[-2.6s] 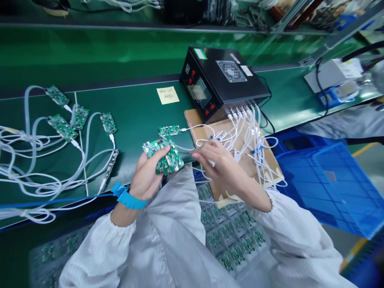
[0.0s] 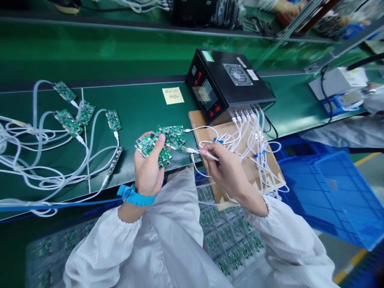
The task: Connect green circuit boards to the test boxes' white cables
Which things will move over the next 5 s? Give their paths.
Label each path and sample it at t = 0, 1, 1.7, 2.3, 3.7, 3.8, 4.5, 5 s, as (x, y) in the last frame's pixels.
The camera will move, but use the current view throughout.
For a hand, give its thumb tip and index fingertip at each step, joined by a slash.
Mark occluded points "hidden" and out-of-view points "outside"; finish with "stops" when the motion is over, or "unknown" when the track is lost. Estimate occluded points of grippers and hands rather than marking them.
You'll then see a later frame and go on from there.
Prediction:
stack of green circuit boards: (151, 149) (155, 151) (155, 149) (171, 158) (176, 162) (174, 160) (159, 158) (154, 160)
green circuit board: (175, 142) (178, 148) (174, 146) (182, 147) (182, 149) (181, 149) (173, 158) (174, 159)
white test cable: (191, 150) (190, 160) (185, 157) hidden hidden hidden (184, 175) (187, 179)
left hand: (166, 133)/(153, 133) (175, 144)/(159, 136) (175, 140)/(161, 136) (188, 149)/(182, 142) (187, 153)/(185, 145) (185, 152)/(182, 145) (174, 157)/(166, 146) (170, 158)/(162, 147)
right hand: (203, 153)/(201, 156) (191, 161)/(190, 165) (216, 137)/(206, 134) (194, 146)/(187, 143) (189, 148)/(181, 146) (186, 147)/(178, 145) (202, 188)/(198, 173) (205, 179)/(200, 169)

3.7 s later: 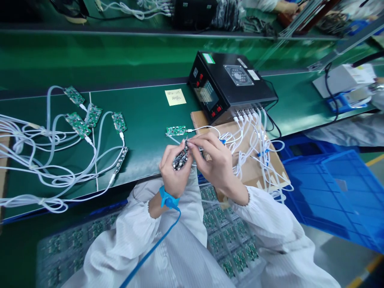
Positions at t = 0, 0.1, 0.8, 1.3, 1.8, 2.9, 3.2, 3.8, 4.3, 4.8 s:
stack of green circuit boards: (179, 160) (178, 159) (163, 157) (158, 159) (183, 189) (174, 185) (176, 174) (193, 150) (189, 151) (189, 153)
green circuit board: (185, 148) (184, 148) (178, 158) (179, 160) (183, 148) stops
green circuit board: hidden hidden hidden hidden hidden hidden (171, 158) (207, 149) stops
white test cable: hidden hidden (187, 173) (190, 177) (198, 174) (198, 174) (198, 174) (198, 174) hidden hidden
white test cable: hidden hidden hidden hidden (215, 190) (224, 176) (220, 168) (217, 169) stops
left hand: (190, 151)/(188, 144) (188, 151)/(185, 144) (178, 156)/(169, 146) (173, 157)/(165, 147) (201, 190)/(196, 178) (190, 179)/(179, 168) (182, 160)/(179, 152) (213, 141)/(203, 137) (208, 144)/(196, 135) (206, 147)/(195, 143)
right hand: (192, 147)/(184, 145) (189, 145)/(181, 144) (205, 186)/(201, 172) (208, 178)/(203, 168) (220, 192)/(214, 190) (230, 191)/(224, 190) (226, 179)/(222, 177) (222, 175)/(217, 181) stops

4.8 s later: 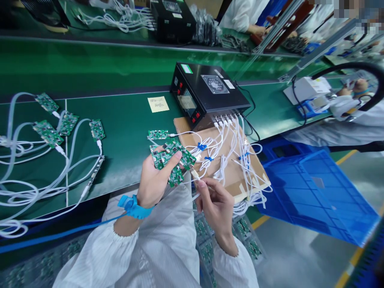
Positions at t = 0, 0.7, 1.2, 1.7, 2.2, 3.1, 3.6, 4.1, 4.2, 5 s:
stack of green circuit boards: (166, 160) (168, 164) (165, 163) (163, 164) (162, 167) (164, 169) (164, 167) (165, 172) (165, 176) (159, 184)
green circuit board: (184, 156) (185, 157) (183, 158) (181, 160) (182, 163) (184, 163) (180, 163) (182, 165) (182, 169) (175, 174)
white test cable: (196, 175) (202, 176) (194, 178) (189, 180) (190, 182) (193, 180) (189, 180) (193, 183) stops
left hand: (182, 153)/(174, 149) (185, 153)/(173, 152) (184, 155)/(173, 156) (184, 160)/(171, 159) (185, 163)/(172, 162) (187, 163)/(178, 166) (183, 160)/(174, 163) (185, 161)/(175, 169) (184, 167)/(175, 175) (176, 173)/(169, 164)
right hand: (200, 182)/(197, 185) (203, 181)/(200, 184) (196, 186)/(193, 188) (191, 188)/(187, 188) (192, 187)/(188, 189) (194, 181)/(189, 185) (193, 201)/(190, 188) (219, 195)/(210, 188) (215, 191)/(204, 187) (199, 181)/(194, 183)

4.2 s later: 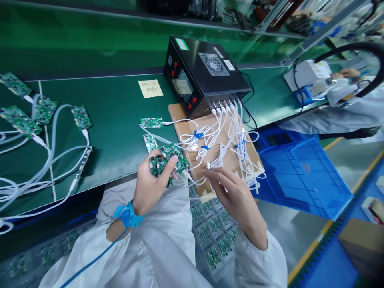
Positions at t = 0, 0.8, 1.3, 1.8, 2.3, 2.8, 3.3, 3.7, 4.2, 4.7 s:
stack of green circuit boards: (160, 166) (154, 175) (153, 170) (158, 166) (167, 164) (175, 166) (177, 169) (178, 169) (179, 169) (175, 161)
green circuit board: (178, 158) (170, 164) (164, 156) (175, 154) (183, 157) (187, 159) (185, 158) (185, 159) (184, 159) (187, 160)
white test cable: (189, 176) (189, 175) (185, 164) (192, 169) (196, 172) hidden hidden hidden hidden (193, 178)
left hand: (180, 156)/(171, 165) (171, 163)/(164, 154) (168, 152)/(159, 148) (177, 153)/(170, 157) (187, 155)/(178, 163) (189, 161)/(184, 158) (190, 163)/(189, 163) (191, 163)/(190, 164) (189, 164)/(190, 163) (189, 156)/(183, 158)
right hand: (212, 180)/(200, 176) (196, 170)/(191, 173) (209, 177)/(200, 166) (196, 171)/(190, 168) (197, 164)/(192, 158) (204, 158)/(198, 147) (193, 162)/(189, 158) (193, 161)/(190, 158) (191, 162)/(187, 157) (197, 179)/(197, 173)

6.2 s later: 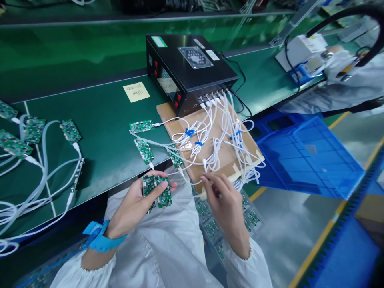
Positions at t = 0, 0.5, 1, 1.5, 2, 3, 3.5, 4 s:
stack of green circuit boards: (156, 190) (172, 196) (184, 213) (187, 209) (173, 157) (172, 157) (177, 162) (181, 163)
green circuit board: (163, 194) (177, 201) (185, 220) (191, 216) (196, 160) (195, 154) (199, 158) (200, 159)
white test cable: (205, 166) (209, 167) (199, 192) (205, 193) (221, 171) (207, 174) (210, 176) (203, 178)
left hand: (168, 180)/(166, 176) (186, 193)/(178, 188) (197, 208)/(190, 205) (201, 202)/(191, 197) (200, 152)/(183, 148) (200, 152)/(185, 145) (204, 156)/(193, 152) (201, 157)/(192, 158)
right hand: (204, 180)/(201, 176) (214, 189)/(209, 183) (200, 211)/(201, 191) (221, 203)/(213, 198) (222, 184)/(220, 177) (211, 180)/(210, 179) (212, 181)/(209, 180) (263, 160)/(246, 152)

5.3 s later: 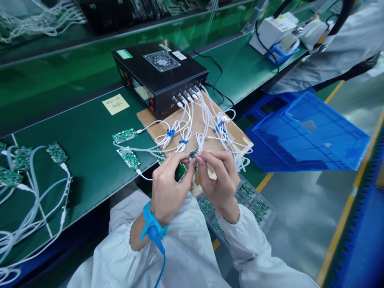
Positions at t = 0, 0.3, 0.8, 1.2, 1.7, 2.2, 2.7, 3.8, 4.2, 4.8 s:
stack of green circuit boards: (181, 171) (183, 170) (186, 166) (189, 165) (177, 152) (167, 150) (194, 149) (200, 124) (201, 125) (203, 126)
green circuit board: (193, 156) (193, 155) (196, 152) (196, 151) (188, 155) (184, 156) stops
left hand: (194, 161)/(193, 160) (194, 161)/(195, 160) (196, 159)/(195, 161) (197, 159)/(198, 158) (190, 152)/(186, 148) (182, 142)/(182, 151) (204, 122)/(200, 136) (222, 120)/(209, 120) (219, 123)/(208, 120) (212, 129)/(203, 120)
right hand: (200, 160)/(196, 153) (199, 159)/(196, 153) (204, 156)/(203, 153) (203, 154)/(200, 150) (219, 148)/(215, 142) (249, 154)/(243, 142) (223, 141)/(216, 135) (224, 134)/(220, 134) (223, 134)/(218, 132) (221, 136)/(216, 135)

